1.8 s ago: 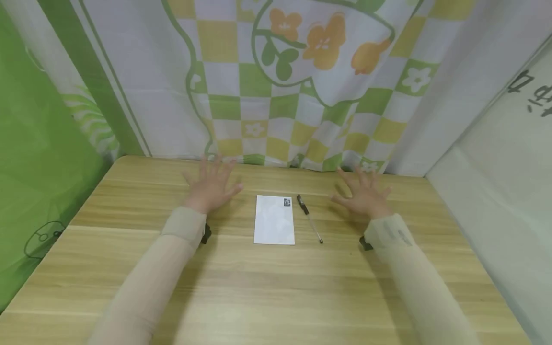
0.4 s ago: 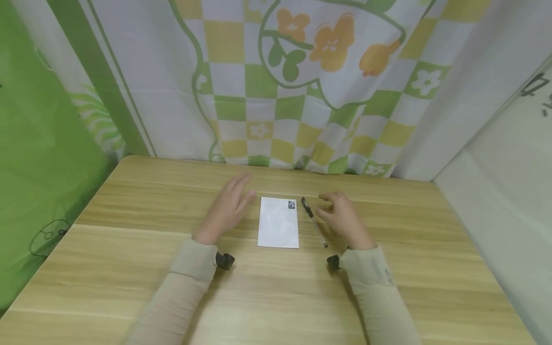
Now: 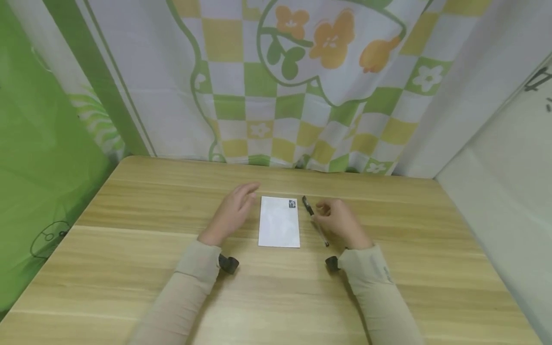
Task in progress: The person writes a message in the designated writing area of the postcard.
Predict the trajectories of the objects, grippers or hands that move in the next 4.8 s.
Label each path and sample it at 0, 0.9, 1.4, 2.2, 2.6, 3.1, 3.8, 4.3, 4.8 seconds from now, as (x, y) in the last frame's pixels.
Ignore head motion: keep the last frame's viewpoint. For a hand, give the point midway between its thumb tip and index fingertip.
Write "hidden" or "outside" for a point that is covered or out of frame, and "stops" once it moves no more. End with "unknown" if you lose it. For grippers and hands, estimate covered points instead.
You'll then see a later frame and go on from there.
clear pen with black grip: (316, 221) (316, 221) (316, 221) (309, 220) (300, 222) (292, 224) (289, 226) (287, 221) (285, 212)
pen cap with black clip: (305, 201) (306, 201) (305, 202) (294, 201) (283, 204) (274, 207) (272, 210) (267, 204) (263, 199)
left hand: (262, 188) (267, 199) (271, 204) (271, 207) (273, 206) (273, 204) (273, 205) (266, 201) (262, 195)
right hand: (317, 211) (318, 217) (318, 217) (312, 218) (303, 222) (297, 224) (294, 226) (293, 221) (293, 217)

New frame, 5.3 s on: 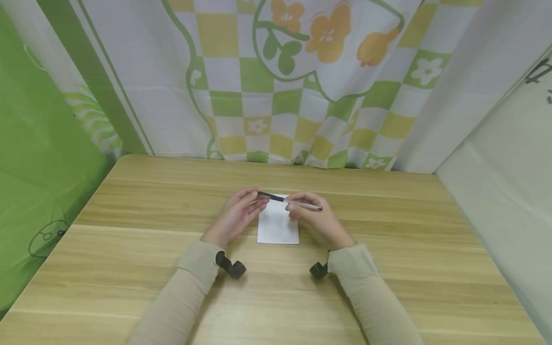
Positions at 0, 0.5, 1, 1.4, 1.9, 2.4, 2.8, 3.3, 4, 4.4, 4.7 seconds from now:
clear pen with black grip: (290, 201) (295, 201) (299, 202) (299, 202) (299, 203) (299, 205) (298, 206) (302, 206) (306, 203) (309, 202) (310, 201)
pen cap with black clip: (265, 195) (269, 198) (273, 201) (273, 203) (273, 205) (271, 207) (271, 210) (269, 210) (268, 207) (266, 204) (262, 201)
left hand: (263, 192) (268, 196) (274, 201) (278, 204) (276, 206) (275, 209) (275, 211) (272, 211) (269, 209) (266, 206) (263, 202)

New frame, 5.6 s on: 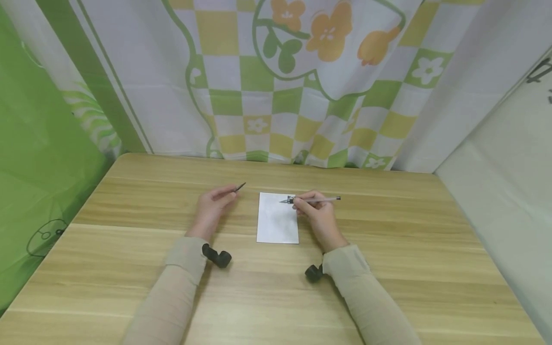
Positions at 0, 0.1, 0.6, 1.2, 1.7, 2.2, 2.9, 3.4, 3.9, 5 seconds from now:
pen cap with black clip: (239, 188) (237, 187) (226, 188) (222, 190) (222, 192) (223, 192) hidden hidden (221, 193) (221, 193)
left hand: (241, 190) (239, 189) (229, 188) (225, 190) (224, 193) (223, 193) (231, 188) (250, 196) (265, 206) (267, 217)

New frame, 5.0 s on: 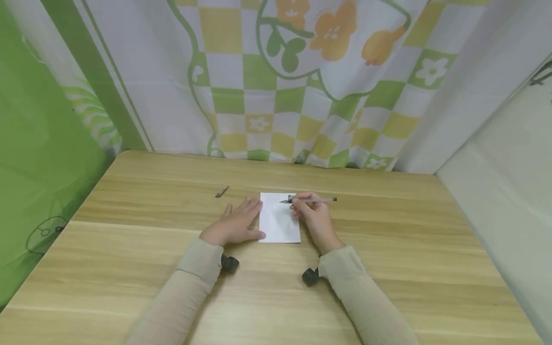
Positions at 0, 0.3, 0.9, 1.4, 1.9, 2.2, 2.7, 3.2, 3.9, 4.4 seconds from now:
clear pen with black grip: (308, 200) (305, 196) (297, 190) (292, 190) (288, 192) stops
right hand: (297, 199) (295, 194) (286, 189) (283, 188) (280, 193) stops

